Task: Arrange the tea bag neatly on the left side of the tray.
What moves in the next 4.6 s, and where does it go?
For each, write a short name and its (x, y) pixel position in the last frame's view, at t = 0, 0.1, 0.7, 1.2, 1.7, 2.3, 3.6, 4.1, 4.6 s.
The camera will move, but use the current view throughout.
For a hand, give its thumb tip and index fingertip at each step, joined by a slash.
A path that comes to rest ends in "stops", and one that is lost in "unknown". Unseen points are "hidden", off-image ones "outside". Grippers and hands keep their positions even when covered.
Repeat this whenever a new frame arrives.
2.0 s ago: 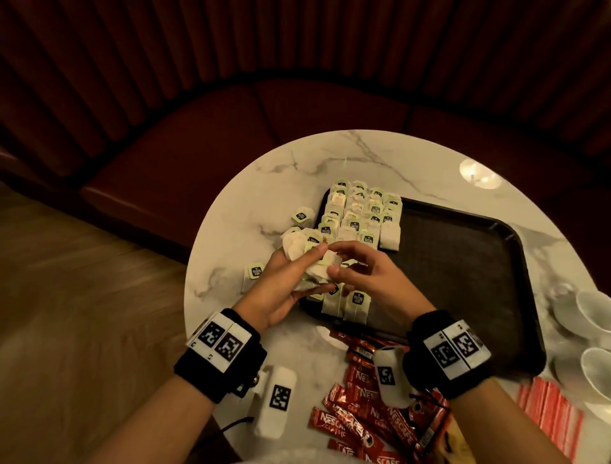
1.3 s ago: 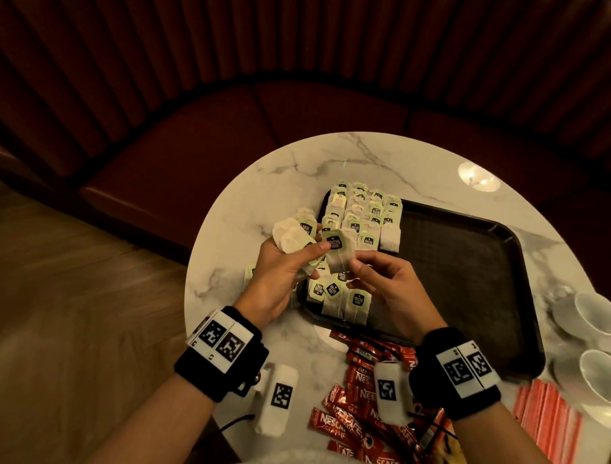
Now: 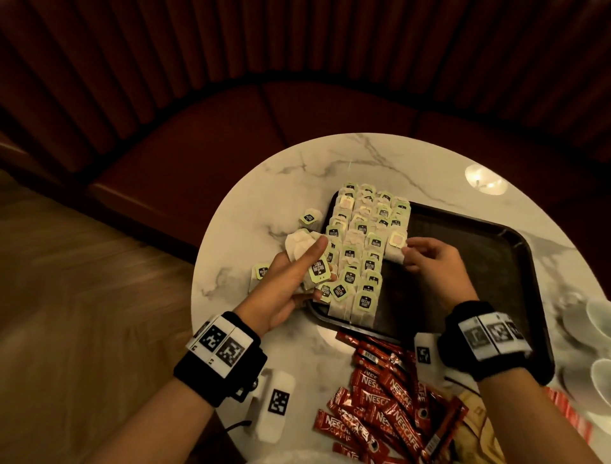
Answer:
green-tagged tea bag: (319, 269) (319, 268) (343, 272) (351, 261) (402, 259) (393, 260) hidden hidden (393, 260)
green-tagged tea bag: hidden hidden hidden hidden hidden hidden (356, 240) (355, 247) (414, 251)
left hand: (324, 237)/(329, 241) (326, 235)/(331, 238) (330, 235)/(338, 236) (341, 249)/(339, 237) (316, 238)/(322, 237) (303, 234)/(320, 240) (334, 232)/(335, 229) (339, 241)/(336, 227) (330, 246)/(329, 238)
right hand: (403, 249)/(404, 242) (386, 260)/(379, 254) (351, 273)/(349, 277) (365, 284)/(359, 273) (408, 273)/(409, 268) (401, 257)/(407, 255) (362, 257)/(362, 248) (365, 259)/(361, 248) (416, 263)/(413, 257)

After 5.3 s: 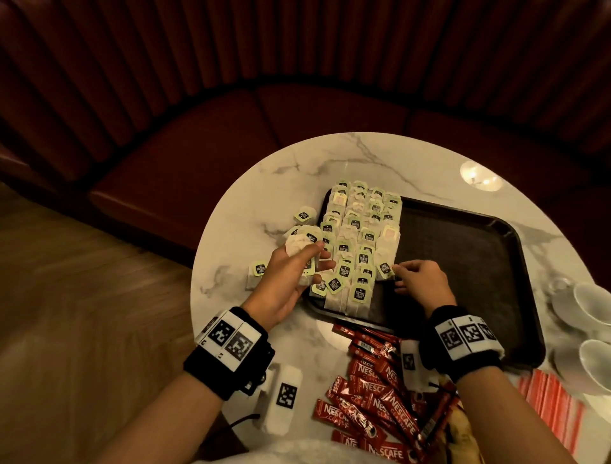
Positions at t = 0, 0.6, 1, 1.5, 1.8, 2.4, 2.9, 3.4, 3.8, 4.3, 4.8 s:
bunch of tea bags: (303, 245) (318, 240) (311, 243) (311, 245) (300, 252) (308, 250) (328, 245) hidden hidden hidden hidden
green-tagged tea bag: hidden (329, 257) (350, 247) (386, 237) (389, 272) (385, 279) hidden hidden hidden hidden hidden
green-tagged tea bag: hidden hidden hidden hidden (303, 261) (311, 260) (343, 258) (393, 282) (387, 291) hidden hidden
green-tagged tea bag: hidden hidden hidden hidden hidden hidden hidden (316, 254) (334, 261) (372, 267) (389, 304)
left hand: (322, 241)/(324, 240) (316, 224)/(342, 233) (334, 244)/(330, 226) (327, 240)/(327, 231) (305, 246)/(313, 242) (309, 241)/(320, 240) (330, 243)/(341, 235) (315, 250)/(321, 248) (332, 255)/(340, 252) (351, 265)/(357, 259) (261, 269)/(250, 259)
right hand: (394, 264)/(393, 268) (342, 265)/(342, 254) (366, 261)/(360, 252) (396, 253)/(393, 245) (396, 281)/(396, 277) (394, 272)/(394, 266) (358, 275)/(354, 266) (405, 294)/(401, 292) (400, 294)/(396, 295) (381, 284)/(379, 274) (394, 313)/(396, 312)

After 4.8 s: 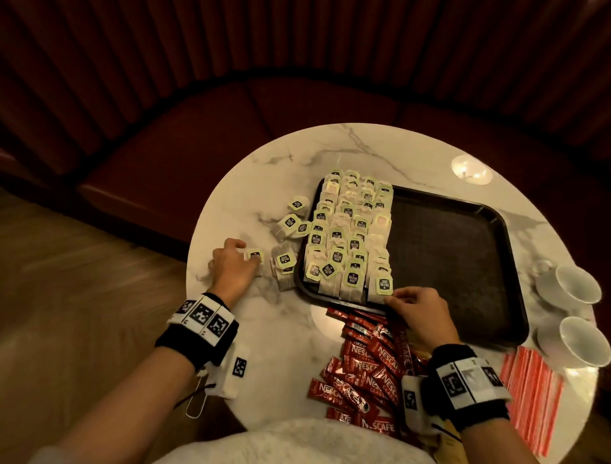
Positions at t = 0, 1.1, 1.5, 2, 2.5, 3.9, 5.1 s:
green-tagged tea bag: (254, 260) (269, 239) (274, 250) (267, 261) (258, 265) hidden hidden
green-tagged tea bag: (298, 205) (298, 205) (293, 205) (294, 183) hidden hidden hidden
green-tagged tea bag: (284, 265) (284, 265) (281, 276) (270, 281) (266, 287) hidden hidden
handful of tea bags: hidden hidden hidden hidden hidden (280, 216) (297, 217)
green-tagged tea bag: hidden hidden hidden hidden hidden (298, 235) (336, 216)
left hand: (256, 257)/(245, 247) (286, 241)/(281, 238) (285, 275)/(273, 257) (269, 279)/(258, 267) (263, 278)/(253, 273) (295, 216)/(306, 211) (323, 218)/(317, 206)
right hand: (386, 295)/(388, 295) (301, 201)/(300, 193) (297, 214)/(302, 199) (290, 185)/(297, 176) (282, 237)/(292, 221) (311, 229)/(312, 223) (343, 232)/(341, 227)

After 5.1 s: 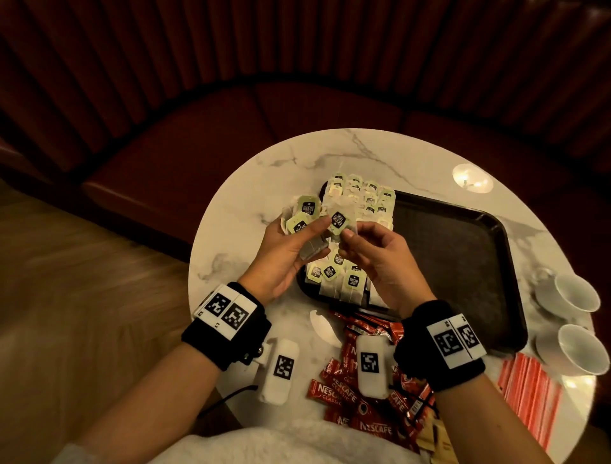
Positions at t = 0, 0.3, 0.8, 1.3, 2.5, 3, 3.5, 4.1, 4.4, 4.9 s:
handful of tea bags: (302, 218) (309, 223) (311, 225) (307, 222) (316, 220) (312, 243) (313, 249) (327, 236) stops
green-tagged tea bag: (340, 218) (343, 216) (346, 222) (344, 227) (382, 234) (377, 293) stops
green-tagged tea bag: hidden hidden hidden hidden hidden hidden hidden (334, 263) (336, 257) (385, 206)
left hand: (327, 219)/(321, 207) (334, 233)/(331, 221) (336, 237)/(332, 224) (330, 228)/(325, 217) (337, 222)/(331, 215) (330, 238)/(327, 233) (322, 230)/(330, 233) (339, 234)/(346, 233) (336, 228)/(351, 237) (345, 230)/(348, 229)
right hand: (347, 234)/(345, 229) (349, 232)/(345, 229) (365, 226)/(358, 208) (362, 244)/(358, 230) (393, 254)/(385, 244) (385, 299)/(392, 298) (389, 284)/(390, 282) (345, 257)/(346, 256) (340, 261)/(344, 253) (391, 228)/(386, 224)

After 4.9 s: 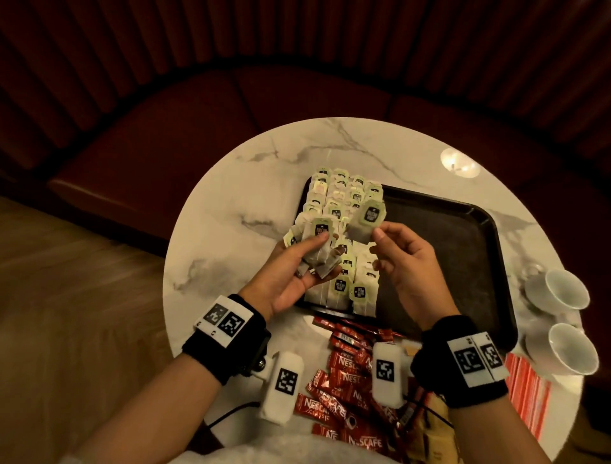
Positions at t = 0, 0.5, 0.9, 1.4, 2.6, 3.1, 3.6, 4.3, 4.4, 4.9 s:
handful of tea bags: (313, 241) (298, 232) (305, 233) (321, 226) (328, 225) (331, 229) (323, 236) (318, 239) (317, 239) (321, 228)
green-tagged tea bag: (368, 218) (395, 193) stops
green-tagged tea bag: hidden hidden hidden (341, 207) (371, 206) (378, 211) (400, 211) (389, 211) (390, 210) (399, 203)
left hand: (328, 237)/(332, 233) (312, 226)/(309, 227) (318, 229)/(320, 225) (335, 217)/(342, 214) (348, 224)/(347, 213) (352, 226)/(355, 219) (338, 226)/(340, 224) (333, 229)/(336, 227) (329, 224)/(336, 227) (333, 215)/(347, 216)
right hand: (378, 232)/(372, 227) (402, 202)/(400, 203) (401, 201)/(399, 201) (354, 214)/(350, 210) (372, 229)/(366, 219) (375, 234)/(371, 225) (406, 223)/(403, 221) (396, 218)/(397, 222) (400, 212)/(400, 217) (345, 235)/(342, 236)

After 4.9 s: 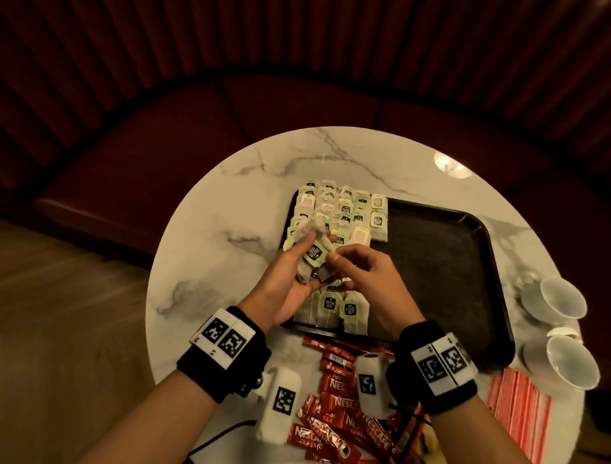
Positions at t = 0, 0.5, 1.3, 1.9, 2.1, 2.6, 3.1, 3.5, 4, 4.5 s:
handful of tea bags: (305, 247) (300, 244) (298, 248) (320, 241) (315, 235) (317, 236) (310, 220) (321, 227) (321, 229) (327, 235)
green-tagged tea bag: (316, 255) (337, 242) (360, 214) (357, 242) (357, 221) (353, 221) (349, 230) (354, 239) (356, 237) (357, 247)
left hand: (317, 234)/(333, 233) (322, 231)/(328, 229) (313, 249)/(320, 234) (348, 245)/(343, 237) (339, 237)/(337, 227) (344, 236)/(338, 221) (335, 219)/(334, 213) (346, 229)/(345, 224) (343, 229)/(343, 223) (349, 237)/(352, 233)
right hand: (330, 254)/(328, 255) (353, 241)/(347, 242) (380, 208)/(368, 206) (365, 221)/(349, 213) (394, 198)/(376, 190) (371, 237)/(366, 221) (374, 245)/(369, 233) (375, 242)/(377, 212) (376, 241)/(382, 218) (366, 257)/(377, 216)

